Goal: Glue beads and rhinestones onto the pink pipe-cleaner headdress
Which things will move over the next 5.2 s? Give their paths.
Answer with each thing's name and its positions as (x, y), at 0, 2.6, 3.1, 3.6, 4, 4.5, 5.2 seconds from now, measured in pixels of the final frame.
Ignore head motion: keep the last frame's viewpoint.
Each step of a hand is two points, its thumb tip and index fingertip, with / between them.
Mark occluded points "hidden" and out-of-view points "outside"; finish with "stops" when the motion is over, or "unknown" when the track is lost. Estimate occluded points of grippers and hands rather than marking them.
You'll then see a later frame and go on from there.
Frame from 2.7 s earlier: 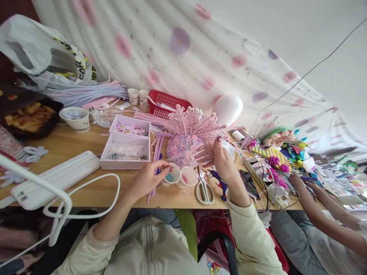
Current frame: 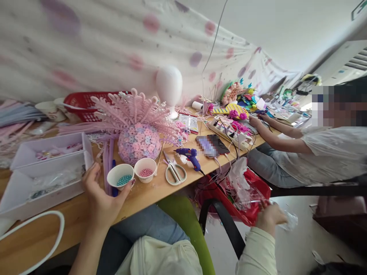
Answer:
lilac tray of pearls and rhinestones: (46, 183) (57, 177) stops
small clear plastic bag: (50, 178) (50, 178) (50, 178) (50, 178) (71, 169) (27, 145) (41, 136)
left hand: (129, 181)/(98, 163) (51, 185)/(59, 174) (1, 160)/(17, 157) (52, 153)/(63, 152) (64, 172)/(72, 166) (9, 148)/(17, 143) (19, 144)/(24, 132)

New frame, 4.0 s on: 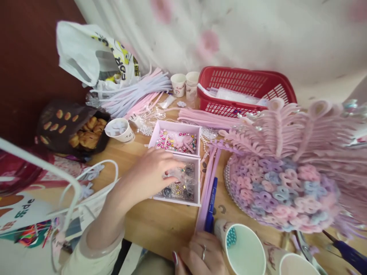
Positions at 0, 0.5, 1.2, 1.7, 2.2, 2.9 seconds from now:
small clear plastic bag: (182, 177) (167, 144) (178, 138) stops
left hand: (176, 175)/(184, 173) (156, 141)/(162, 138) (161, 134)/(166, 122) (160, 157)/(162, 165) (159, 158)/(161, 166) (151, 155)/(154, 159)

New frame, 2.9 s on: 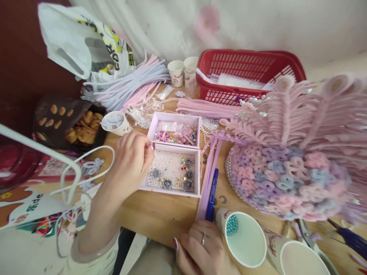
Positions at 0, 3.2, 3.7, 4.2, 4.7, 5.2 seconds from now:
lilac tray of pearls and rhinestones: (171, 171) (177, 179) (171, 179) stops
paper cup for teal beads: (244, 238) (244, 238) (244, 238) (244, 238) (242, 234) (238, 233)
paper cup of pink beads: (300, 260) (300, 260) (300, 260) (300, 260) (299, 269) (296, 266)
left hand: (148, 147)/(152, 152) (170, 177)/(172, 181) (186, 176)/(187, 181) (213, 214)/(215, 197) (230, 235)/(250, 212) (231, 235)/(243, 212)

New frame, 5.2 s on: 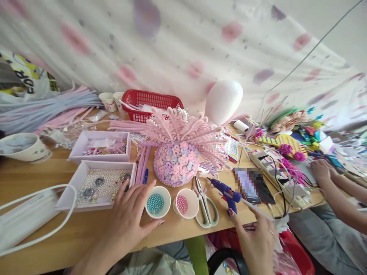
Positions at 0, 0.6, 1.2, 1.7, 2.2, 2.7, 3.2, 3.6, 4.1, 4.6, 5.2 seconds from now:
blue hot glue gun: (228, 193) (241, 195) (221, 180) (223, 174) (251, 168) (218, 150) (215, 149) (215, 151) (238, 162) (216, 152) (219, 152)
left hand: (155, 209)/(156, 184) (160, 174)/(159, 158) (170, 163)/(162, 149) (178, 171)/(168, 155) (146, 197)/(154, 191) (137, 205)/(147, 200) (134, 208)/(144, 202) (134, 209)/(144, 203) (150, 192)/(154, 198) (157, 191)/(159, 199) (154, 194)/(160, 200)
right hand: (233, 212)/(247, 208) (233, 195)/(229, 198) (225, 183)/(215, 183) (228, 173)/(217, 172) (239, 169)/(230, 179) (212, 147)/(216, 167) (207, 146)/(217, 163) (207, 148)/(215, 165) (230, 157)/(224, 172) (212, 152)/(211, 163) (217, 151)/(215, 165)

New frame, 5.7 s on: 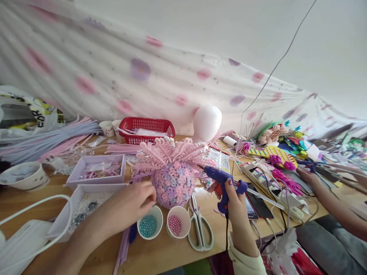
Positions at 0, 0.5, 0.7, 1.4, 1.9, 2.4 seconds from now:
blue hot glue gun: (225, 183) (224, 193) (223, 194) stops
left hand: (151, 197)/(151, 206) (173, 162)/(174, 163) (175, 164)/(176, 165) (172, 162)/(174, 162) (173, 170)/(177, 163) (172, 170)/(177, 163)
right hand: (223, 178)/(218, 190) (228, 191)/(214, 200) (226, 191)/(213, 202) (224, 190)/(213, 198) stops

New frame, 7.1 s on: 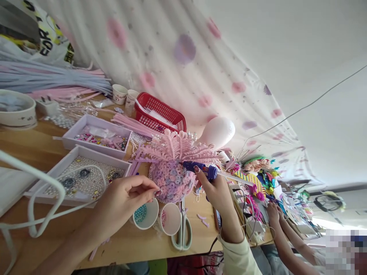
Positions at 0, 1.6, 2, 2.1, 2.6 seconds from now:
blue hot glue gun: (201, 169) (229, 221) (216, 219) (214, 218) (212, 218)
left hand: (156, 190)/(156, 192) (175, 166)/(172, 164) (179, 162)/(174, 159) (179, 161)/(173, 158) (172, 171)/(174, 160)
right hand: (196, 168)/(201, 183) (233, 219)/(215, 222) (220, 219)/(205, 220) (218, 218)/(203, 221) (215, 217)/(201, 222)

